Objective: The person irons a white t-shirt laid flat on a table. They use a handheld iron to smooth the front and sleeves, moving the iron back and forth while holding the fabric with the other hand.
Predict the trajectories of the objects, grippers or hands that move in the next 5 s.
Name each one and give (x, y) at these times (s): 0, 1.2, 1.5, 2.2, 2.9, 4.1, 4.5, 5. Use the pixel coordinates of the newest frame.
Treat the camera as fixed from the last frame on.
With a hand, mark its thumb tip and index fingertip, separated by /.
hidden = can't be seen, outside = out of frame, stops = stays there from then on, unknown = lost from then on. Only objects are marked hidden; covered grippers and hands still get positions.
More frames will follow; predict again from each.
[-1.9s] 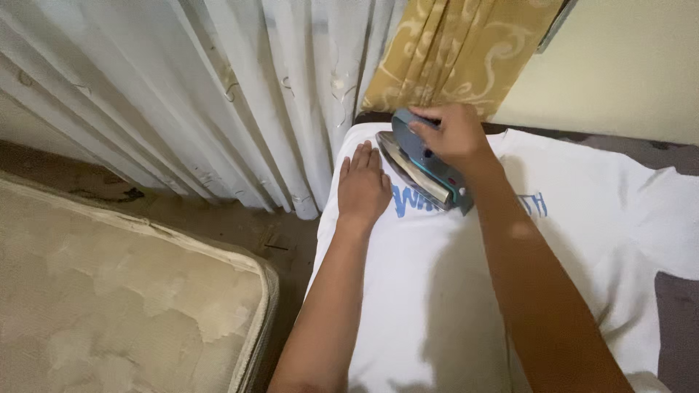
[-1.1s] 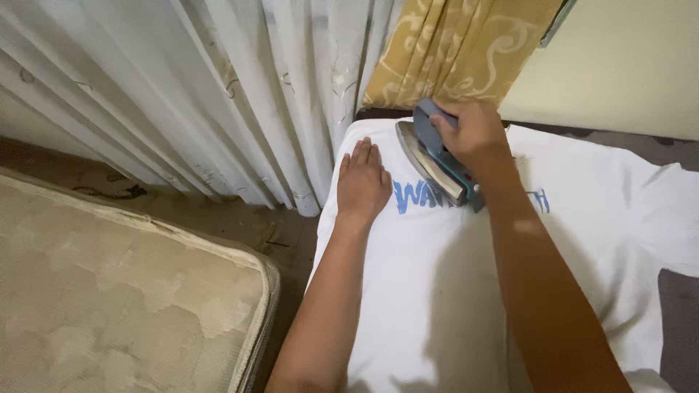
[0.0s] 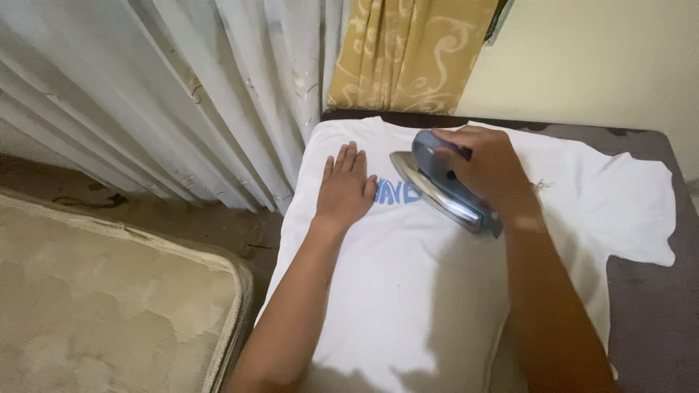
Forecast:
blue and silver clothes iron: (446, 186) (460, 184) (471, 181) (467, 192) (469, 198) (450, 150) (459, 188) (459, 208)
left hand: (372, 179)/(360, 153) (375, 184)/(374, 159) (377, 184)/(373, 158) (379, 181)/(371, 152) (380, 185)/(372, 155) (427, 192)/(396, 161) (430, 254)/(395, 207) (415, 268)/(394, 233)
right hand: (436, 152)/(433, 129) (454, 156)/(445, 132) (467, 149)/(463, 125) (457, 169)/(446, 150) (465, 179)/(451, 158) (463, 158)/(474, 146) (443, 235)/(463, 219) (435, 265)/(462, 245)

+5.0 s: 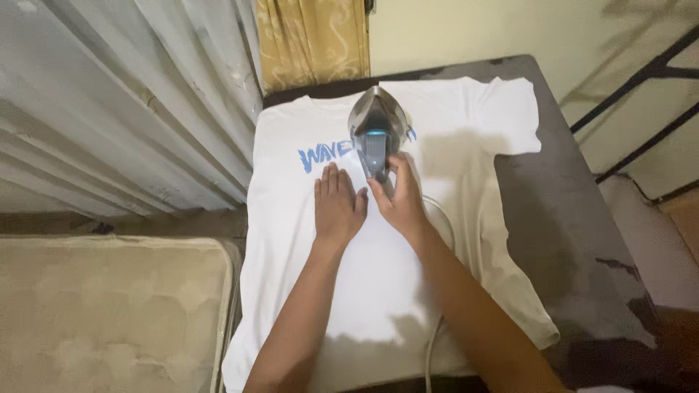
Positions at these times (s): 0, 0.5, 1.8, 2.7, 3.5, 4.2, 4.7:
blue and silver clothes iron: (377, 131) (375, 135) (389, 131) (385, 120) (397, 111) (408, 103) (425, 108)
left hand: (363, 192)/(341, 170) (360, 197)/(339, 173) (400, 122)/(388, 112) (405, 93)/(384, 89) (419, 79)/(397, 79) (434, 73)/(413, 70) (455, 83)/(442, 75)
right hand: (371, 180)/(384, 157) (387, 195)/(399, 170) (431, 124)/(427, 116) (435, 124)/(436, 107) (443, 123)/(445, 101) (453, 117)/(454, 100) (484, 111)/(492, 94)

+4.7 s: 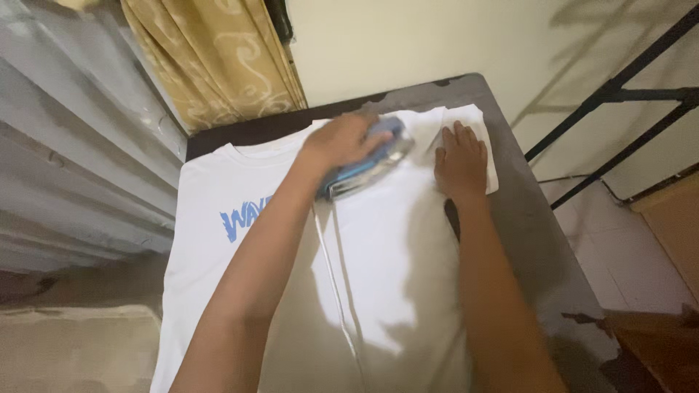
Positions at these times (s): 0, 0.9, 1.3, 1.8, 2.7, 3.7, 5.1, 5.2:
blue and silver clothes iron: (366, 162) (392, 163) (404, 162) (405, 145) (414, 137) (396, 189) (399, 152) (402, 154)
left hand: (393, 136)/(382, 123) (424, 138)/(406, 129) (439, 141)/(421, 136) (441, 116)/(419, 114) (455, 109)/(436, 100) (430, 175)/(421, 165) (433, 118)/(411, 121) (443, 124)/(425, 113)
right hand: (439, 149)/(446, 129) (472, 149)/(491, 142) (479, 157)/(498, 142) (485, 155)/(487, 134) (479, 153)/(482, 134) (469, 175)/(489, 152) (464, 145)/(478, 137) (467, 146)/(479, 140)

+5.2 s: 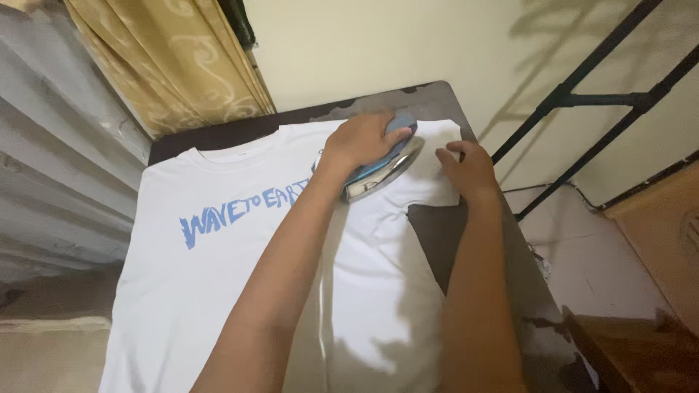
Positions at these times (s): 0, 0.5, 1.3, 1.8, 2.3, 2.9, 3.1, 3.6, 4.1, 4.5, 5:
blue and silver clothes iron: (374, 159) (378, 151) (396, 147) (398, 140) (395, 146) (319, 117) (290, 114) (270, 146) stops
left hand: (412, 129)/(396, 119) (412, 120)/(392, 121) (433, 119)/(415, 113) (437, 109)/(417, 103) (412, 113)/(399, 115) (324, 133)/(309, 105) (297, 150)/(288, 124) (281, 197)/(275, 173) (277, 233)/(257, 210) (270, 215)/(249, 194) (248, 178)/(225, 159)
right hand: (439, 152)/(451, 146) (443, 153)/(449, 148) (451, 153)/(458, 144) (461, 154)/(463, 149) (438, 129)/(452, 113) (316, 154)/(322, 128) (290, 152)/(292, 134) (295, 199)/(295, 171) (323, 216)/(323, 192) (333, 182)/(333, 166) (322, 150)/(323, 129)

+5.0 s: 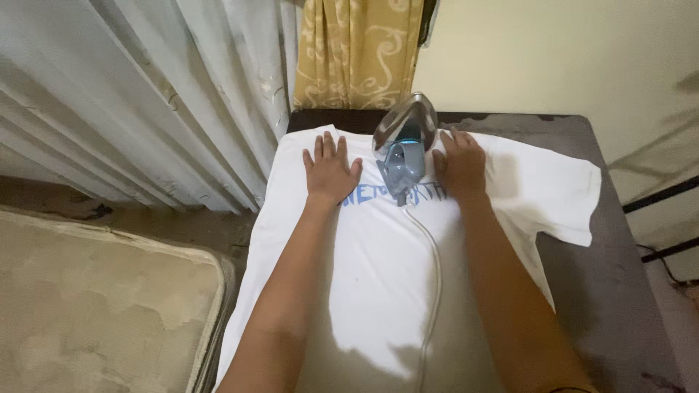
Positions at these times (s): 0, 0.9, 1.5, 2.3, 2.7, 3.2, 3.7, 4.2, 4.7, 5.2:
blue and silver clothes iron: (404, 147) (404, 147) (404, 147) (407, 144) (415, 121) (373, 203) (366, 194) (357, 184) (345, 187) (351, 167)
left hand: (358, 161)/(339, 138) (359, 154)/(338, 131) (349, 208)/(331, 182) (345, 222)/(335, 197) (343, 218)/(328, 193) (310, 197)/(303, 180) (313, 202)/(303, 182) (315, 201)/(302, 181) stops
right hand: (434, 154)/(442, 133) (466, 129)/(466, 128) (443, 193)/(458, 169) (396, 192)/(412, 172) (409, 151)/(421, 124) (364, 179)/(368, 163) (356, 164)/(358, 142) (348, 161)/(348, 140) (334, 168)/(331, 147) (339, 141)/(346, 125)

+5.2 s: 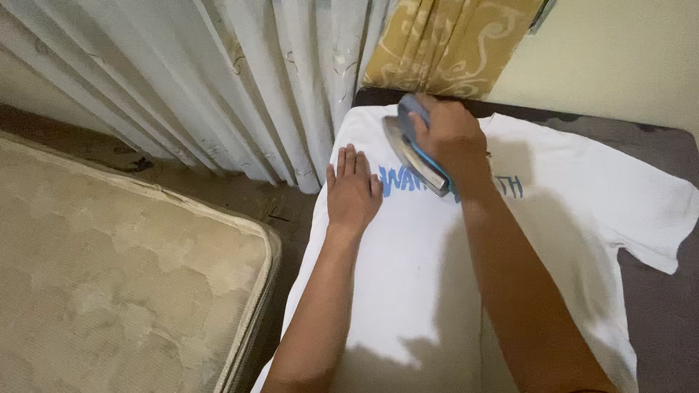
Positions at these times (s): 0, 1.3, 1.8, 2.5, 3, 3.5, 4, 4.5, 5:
blue and silver clothes iron: (422, 147) (409, 141) (410, 133) (422, 139) (449, 171) (454, 169) (447, 181) (452, 181) (453, 174)
left hand: (373, 176)/(357, 152) (372, 175)/(363, 151) (371, 174)/(363, 152) (370, 176)/(360, 153) (370, 172)/(358, 148) (369, 174)/(357, 151) (369, 177)/(367, 161) stops
right hand: (412, 117)/(420, 99) (395, 109)/(399, 87) (404, 100)/(411, 83) (411, 107)/(412, 86) (438, 150)/(430, 126) (443, 137)/(442, 103) (439, 161)/(425, 137) (439, 162)/(426, 133) (445, 147)/(439, 120)

